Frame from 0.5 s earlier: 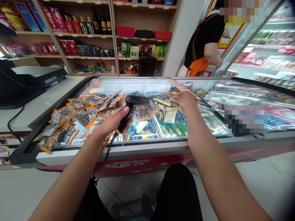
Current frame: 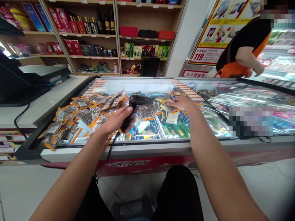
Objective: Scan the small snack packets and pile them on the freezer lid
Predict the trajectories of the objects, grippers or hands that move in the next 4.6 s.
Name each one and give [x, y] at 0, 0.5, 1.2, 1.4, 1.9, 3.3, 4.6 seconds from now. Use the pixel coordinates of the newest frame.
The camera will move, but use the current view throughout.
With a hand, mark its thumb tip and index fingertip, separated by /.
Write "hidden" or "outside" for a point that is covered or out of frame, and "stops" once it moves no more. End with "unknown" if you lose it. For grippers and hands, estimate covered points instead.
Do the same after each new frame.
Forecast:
black and yellow barcode scanner: [134, 105] [135, 106] [133, 104] [134, 104] [134, 104] [129, 99] [138, 108]
orange-edged clear snack packet: [172, 105] [160, 92] [157, 106] [154, 109] [154, 109] hidden hidden
orange-edged clear snack packet: hidden hidden hidden [177, 93] [165, 88] [152, 113] hidden
left hand: [135, 107]/[131, 116] [135, 108]/[132, 119] [135, 106]/[131, 119] [135, 107]/[131, 119] [136, 106]/[131, 116] [129, 101]/[129, 110] [138, 110]/[133, 120]
right hand: [166, 105]/[172, 103] [153, 89]/[159, 92] [153, 95]/[156, 95] [170, 95]/[172, 91] [166, 87]/[165, 89] [162, 97]/[167, 96] [154, 91]/[158, 91]

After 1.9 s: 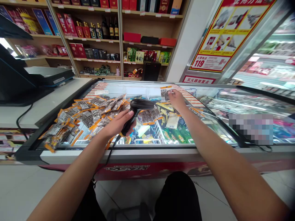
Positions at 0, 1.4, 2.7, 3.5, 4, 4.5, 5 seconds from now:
black and yellow barcode scanner: [136, 109] [131, 103] [139, 113] [134, 109] [133, 107] stops
orange-edged clear snack packet: [166, 94] [154, 118] hidden hidden hidden hidden hidden
orange-edged clear snack packet: hidden hidden [159, 100] [154, 122] stops
orange-edged clear snack packet: hidden hidden hidden [189, 119] [169, 102] [161, 104] [166, 116]
left hand: [137, 111]/[132, 120] [132, 106]/[131, 114] [139, 114]/[134, 124] [136, 110]/[131, 122] [133, 108]/[131, 118] stops
right hand: [167, 92]/[166, 94] [163, 101]/[168, 101] [156, 96]/[160, 96] [178, 118]/[182, 115] [166, 98]/[166, 95] [158, 100]/[159, 97] [181, 105]/[189, 104]

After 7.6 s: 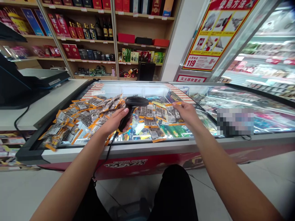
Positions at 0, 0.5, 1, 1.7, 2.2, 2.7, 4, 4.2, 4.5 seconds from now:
black and yellow barcode scanner: [131, 106] [128, 104] [134, 112] [145, 128] [141, 134] [140, 133] [206, 115] [211, 118] [201, 119]
orange-edged clear snack packet: [174, 119] [152, 106] [162, 112] [169, 121] [163, 128] [163, 128] [165, 121] [167, 119] hidden
left hand: [130, 109]/[128, 121] [126, 105]/[127, 119] [133, 125]/[136, 114] [139, 142]/[142, 128] [125, 129]/[102, 101] [108, 129]/[105, 115] [170, 133]/[175, 123] [171, 129]/[171, 119] [149, 121]/[151, 113]

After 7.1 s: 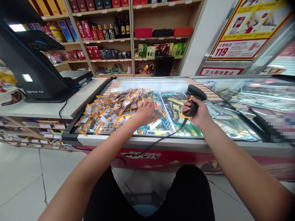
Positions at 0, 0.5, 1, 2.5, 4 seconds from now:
black and yellow barcode scanner: [194, 100] [191, 101] [186, 101] [234, 95] [191, 108]
orange-edged clear snack packet: [148, 104] [161, 91] [164, 94] [196, 106] [196, 106]
left hand: [157, 117]/[154, 110] [159, 96]/[157, 86] [160, 99]/[161, 92] [154, 108]/[150, 103] unknown
right hand: [188, 97]/[189, 99] [187, 99]/[184, 102] [185, 99]/[181, 105] [245, 94]/[234, 92] [190, 104]/[186, 112]

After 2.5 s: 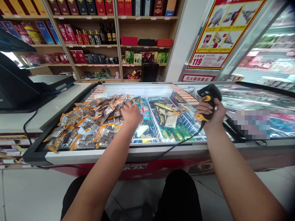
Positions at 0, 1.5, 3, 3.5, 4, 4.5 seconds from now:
black and yellow barcode scanner: [209, 100] [173, 114] [203, 104] [178, 112] [180, 110] [191, 104]
orange-edged clear snack packet: hidden hidden [136, 104] [147, 101] [152, 105] [153, 114]
right hand: [217, 100]/[208, 97] [171, 111]/[169, 118] [213, 102]/[202, 102] [178, 109]/[175, 114] [181, 108]/[175, 113] [193, 103]/[184, 106]

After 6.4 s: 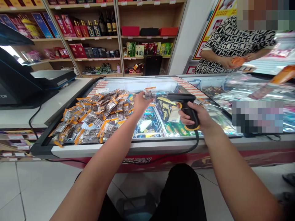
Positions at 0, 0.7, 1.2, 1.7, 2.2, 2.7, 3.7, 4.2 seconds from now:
black and yellow barcode scanner: [186, 105] [181, 108] [190, 102] [206, 95] [203, 98] [180, 110] [203, 97] [202, 98]
orange-edged clear snack packet: [149, 95] [147, 97] [151, 102] [179, 110] [181, 105] hidden hidden hidden
orange-edged clear snack packet: hidden hidden hidden hidden [140, 97] [149, 97] [173, 108] hidden
left hand: [153, 99]/[147, 97] [152, 99]/[146, 98] [152, 106]/[153, 100] [179, 118]/[177, 108] [145, 101]/[145, 100] [150, 100]/[149, 98] [172, 118]/[174, 109] [139, 105]/[136, 102]
right hand: [186, 103]/[181, 108] [180, 106]/[179, 111] [188, 98]/[185, 103] [211, 94]/[202, 95] [203, 95]/[197, 98] [179, 107]/[179, 114] [205, 96]/[200, 97] [204, 96]/[199, 97]

